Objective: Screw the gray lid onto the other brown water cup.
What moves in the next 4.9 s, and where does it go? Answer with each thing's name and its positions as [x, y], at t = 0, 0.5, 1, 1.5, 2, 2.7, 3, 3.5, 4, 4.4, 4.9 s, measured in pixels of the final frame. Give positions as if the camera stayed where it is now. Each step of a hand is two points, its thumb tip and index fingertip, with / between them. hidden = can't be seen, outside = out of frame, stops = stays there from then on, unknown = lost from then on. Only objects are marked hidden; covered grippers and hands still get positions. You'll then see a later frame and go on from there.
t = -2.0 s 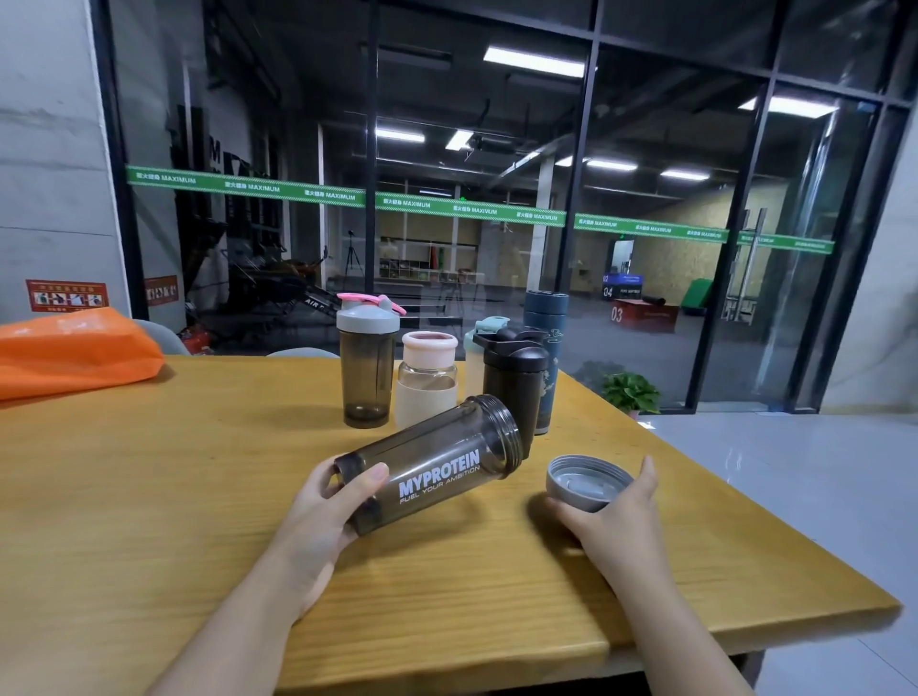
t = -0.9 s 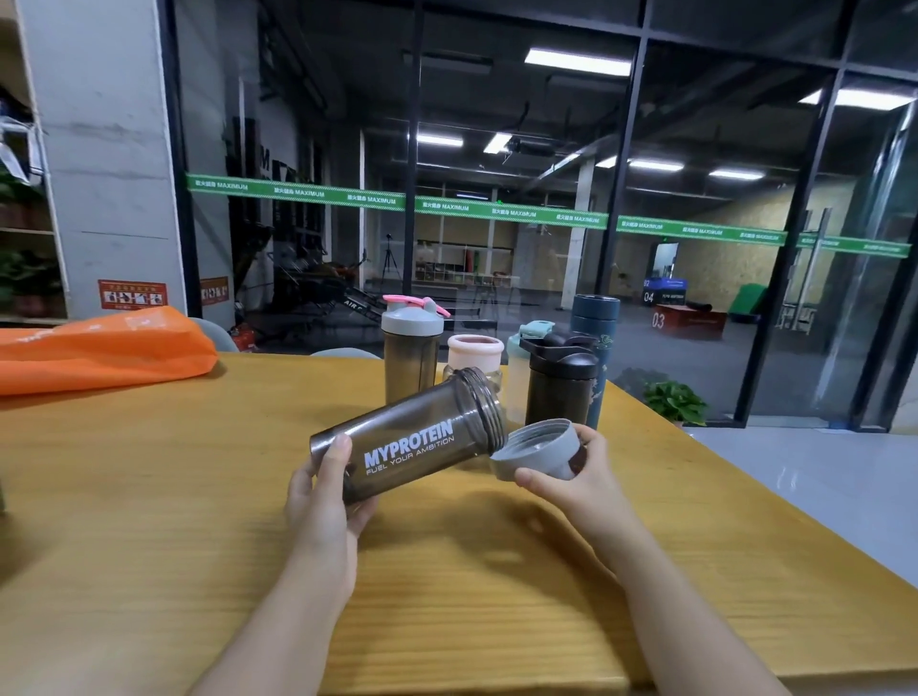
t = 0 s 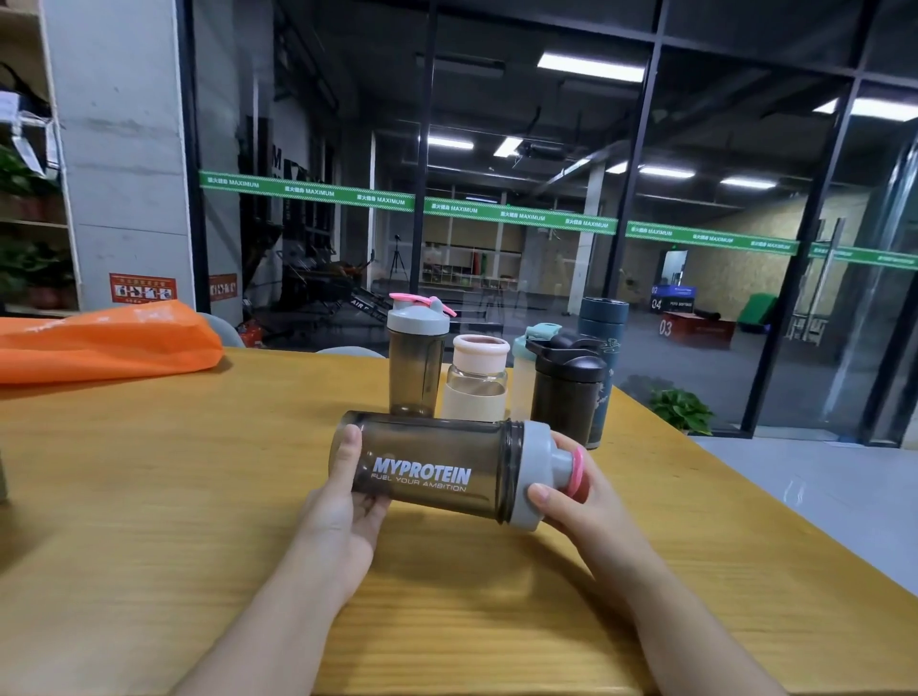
brown translucent MYPROTEIN shaker cup: [430, 465] [385, 448] [390, 445] [387, 443] [388, 445] [397, 445] [404, 438] [368, 446] [380, 450] [389, 447] [400, 447]
gray lid with pink flip cap: [545, 474] [491, 457] [498, 468] [502, 472] [499, 472] [505, 474] [508, 479] [477, 455] [483, 468] [492, 472] [502, 480]
left hand: [357, 425]/[370, 450] [409, 419]/[413, 432] [417, 428]/[399, 436] [421, 430]/[397, 429] [421, 432]/[390, 434] [430, 435]/[416, 430] [440, 441]/[410, 419] [397, 422]/[395, 433] [409, 427]/[406, 438] [417, 429]/[406, 438] [429, 439]/[411, 429]
right hand: [524, 501]/[529, 436] [468, 484]/[484, 422] [472, 517]/[497, 421] [480, 503]/[494, 429] [470, 505]/[486, 447] [482, 486]/[483, 459] [509, 451]/[470, 489] [464, 535]/[518, 399] [474, 529]/[481, 410] [460, 530]/[501, 414] [495, 450]/[488, 466]

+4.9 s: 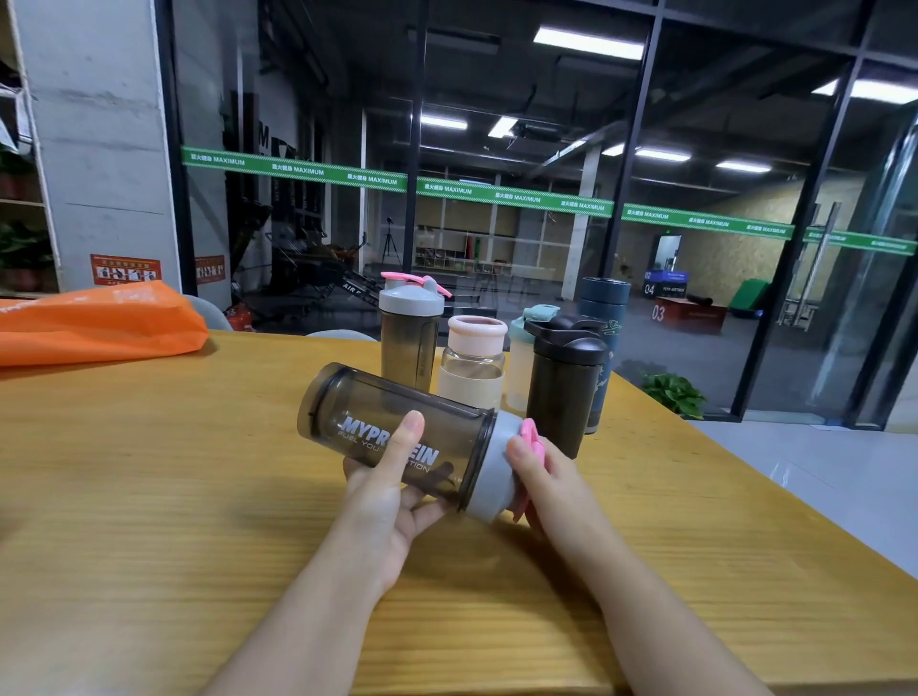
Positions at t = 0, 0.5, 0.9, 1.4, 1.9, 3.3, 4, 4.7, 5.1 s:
left hand: [425, 424]/[406, 413] [415, 415]/[403, 412] [409, 412]/[414, 422] [426, 423]/[415, 420] [434, 429]/[410, 410] [445, 433]/[425, 402] [412, 413]/[404, 419] [436, 428]/[409, 400] [439, 432]/[404, 400]
right hand: [495, 434]/[487, 452] [488, 454]/[505, 414] [463, 522]/[499, 401] [490, 470]/[508, 414] [500, 434]/[480, 459] [512, 420]/[471, 453] [453, 526]/[508, 385] [482, 496]/[491, 410] [482, 476]/[479, 429]

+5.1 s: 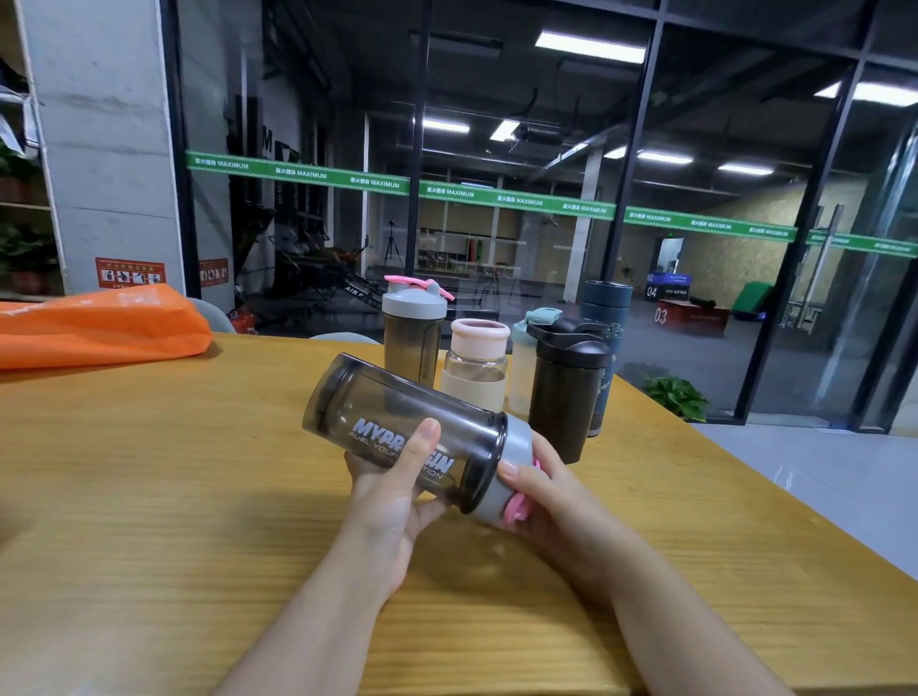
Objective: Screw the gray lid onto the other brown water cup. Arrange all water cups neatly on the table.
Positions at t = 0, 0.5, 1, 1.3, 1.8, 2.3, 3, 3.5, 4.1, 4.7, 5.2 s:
brown translucent MYPROTEIN shaker cup: [404, 429] [386, 439] [396, 430] [398, 429] [436, 423] [456, 421] [526, 434] [597, 428] [659, 427] stops
gray lid with pink flip cap: [515, 469] [495, 462] [511, 463] [514, 461] [554, 440] [553, 386] [610, 367] [641, 345] [680, 352] [671, 352] [674, 357]
black shaker bottle: [565, 392] [565, 392] [565, 392] [565, 392] [565, 392] [565, 392] [565, 392] [565, 392] [565, 392] [565, 392] [580, 365]
left hand: [442, 434]/[407, 403] [413, 417]/[411, 426] [429, 428]/[409, 407] [438, 423]/[413, 405] [381, 398]/[337, 408] [391, 412]/[414, 418] [451, 447]/[423, 419] [483, 469]/[485, 447] [476, 468]/[483, 455] [564, 362]/[558, 339] [608, 365]/[560, 322]
right hand: [484, 479]/[482, 432] [454, 531]/[499, 397] [469, 506]/[497, 411] [477, 496]/[498, 414] [530, 446]/[533, 402] [547, 418]/[551, 406] [541, 436]/[546, 409] [586, 422]/[613, 390] [618, 399]/[689, 389] [628, 395]/[687, 389] [650, 415]/[707, 395]

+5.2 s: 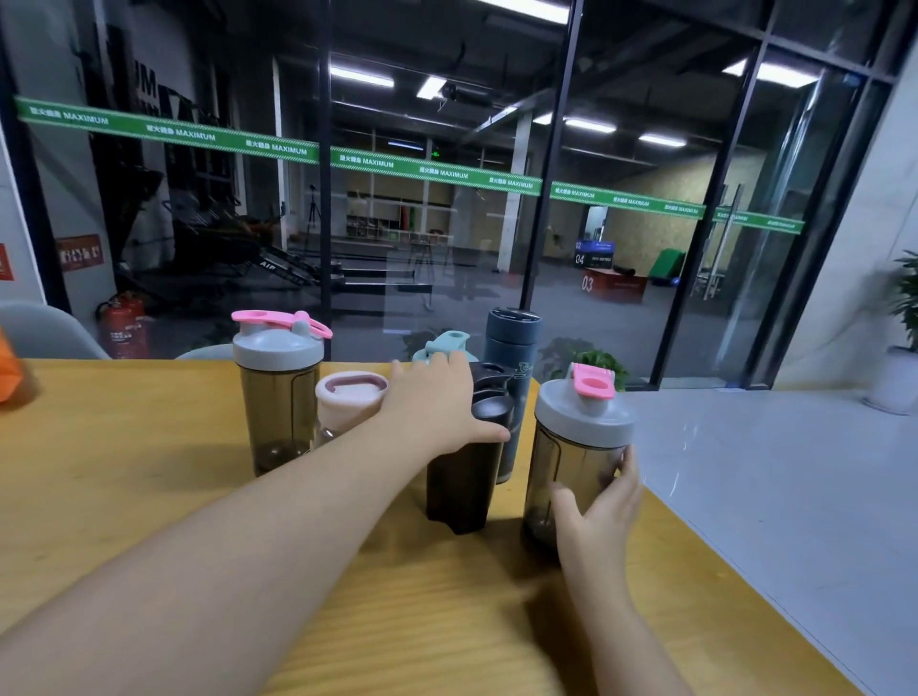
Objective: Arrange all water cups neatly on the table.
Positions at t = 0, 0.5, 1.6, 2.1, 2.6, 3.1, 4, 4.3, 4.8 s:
brown translucent MYPROTEIN shaker cup: [571, 491] [556, 496] [564, 480] [560, 475] [566, 475] [558, 480] [558, 491] stops
brown shaker bottle with gray and pink lid: [280, 395] [280, 395] [280, 395] [280, 395] [280, 395] [280, 395] [280, 409] [271, 419] [252, 471]
black shaker bottle: [468, 453] [446, 458] [443, 468] stops
left hand: [510, 425]/[459, 366] [488, 432]/[447, 362] [551, 341]/[506, 327] [555, 344]/[528, 336] [532, 306]/[512, 314] [366, 345]/[339, 271] [293, 386]/[309, 306] [294, 400]/[308, 312] [306, 434]/[306, 334]
right hand: [557, 488]/[620, 445] [528, 473]/[578, 453] [535, 481]/[565, 444] [530, 479]/[564, 442] [532, 482]/[578, 439] [519, 492]/[594, 433] [516, 491]/[610, 419] [501, 463]/[590, 393] [365, 438]/[438, 290]

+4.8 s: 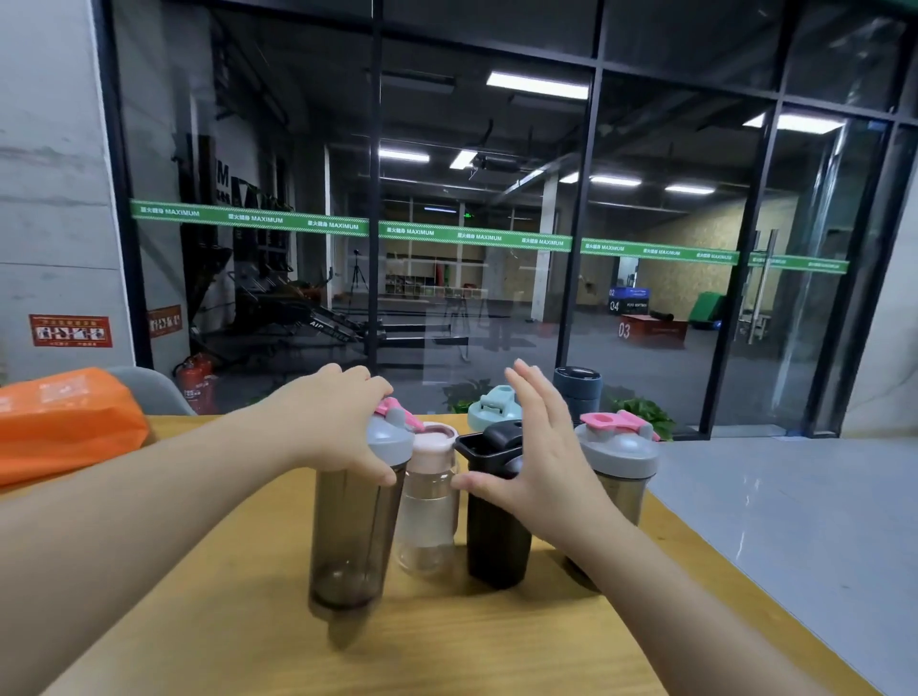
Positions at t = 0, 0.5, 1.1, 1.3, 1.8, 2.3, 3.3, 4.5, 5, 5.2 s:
brown shaker bottle with gray and pink lid: [359, 505] [483, 555] [625, 538] [657, 548] [691, 562] [683, 569] stops
black shaker bottle: [498, 517] [498, 517] [498, 517] [498, 517] [504, 504] [505, 510] [530, 534] [531, 520] [521, 503] [516, 485]
left hand: [402, 474]/[395, 395] [512, 483]/[490, 416] [581, 410]/[557, 374] [521, 448]/[497, 402] [509, 459]/[501, 422] [517, 471]/[499, 430] [556, 492]/[554, 440] [561, 507]/[526, 446] [559, 484]/[509, 444] [555, 470]/[509, 427]
right hand: [452, 476]/[502, 360] [444, 537]/[489, 375] [607, 542]/[646, 405] [642, 558]/[676, 424] [681, 573]/[714, 446] [681, 577]/[705, 454] [666, 388]/[650, 378] [581, 408]/[574, 423] [583, 411]/[570, 418] [583, 409]/[570, 416]

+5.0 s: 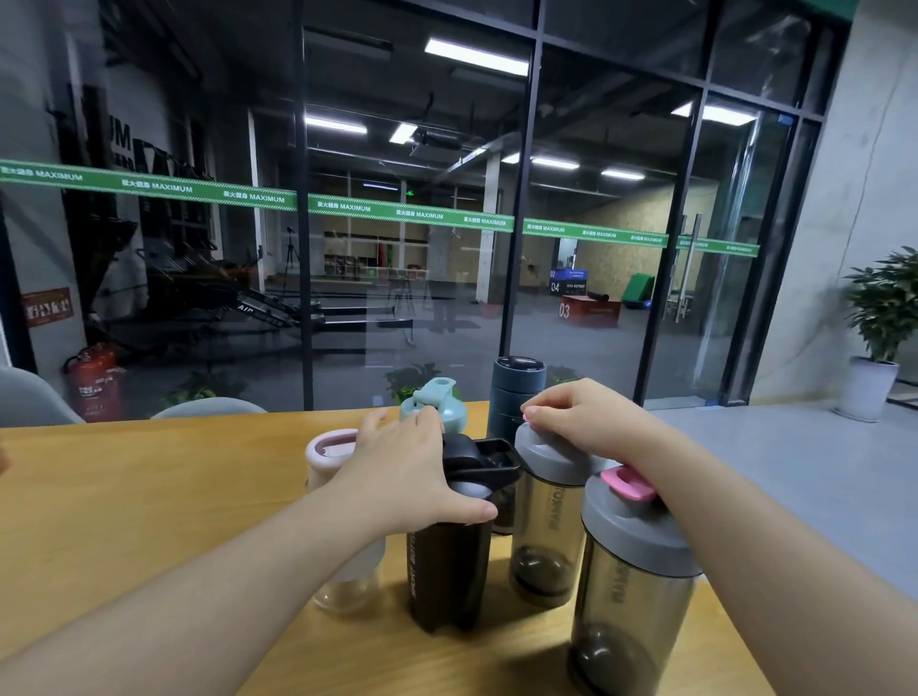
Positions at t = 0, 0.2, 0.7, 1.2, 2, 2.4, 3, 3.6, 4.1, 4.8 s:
black shaker bottle: [452, 537] [445, 513] [432, 483] stops
glass bottle with pink lid and white sleeve: [346, 528] [346, 528] [346, 528] [346, 528] [346, 528] [346, 528] [349, 533] [387, 551] [408, 561] [459, 553]
left hand: [500, 499]/[442, 452] [495, 481]/[443, 432] [478, 445]/[425, 397] [475, 448]/[422, 396] [474, 447]/[428, 388] [421, 491]/[384, 384] [377, 485]/[384, 447] [403, 504]/[395, 460] [410, 524]/[416, 444] [507, 508]/[439, 468]
right hand: [526, 409]/[512, 417] [526, 407]/[511, 415] [526, 407]/[513, 416] [523, 408]/[511, 414] [520, 450]/[513, 408] [525, 448]/[518, 407] [519, 442]/[520, 411] [517, 441]/[519, 412] [516, 439]/[520, 412] [528, 442]/[518, 412]

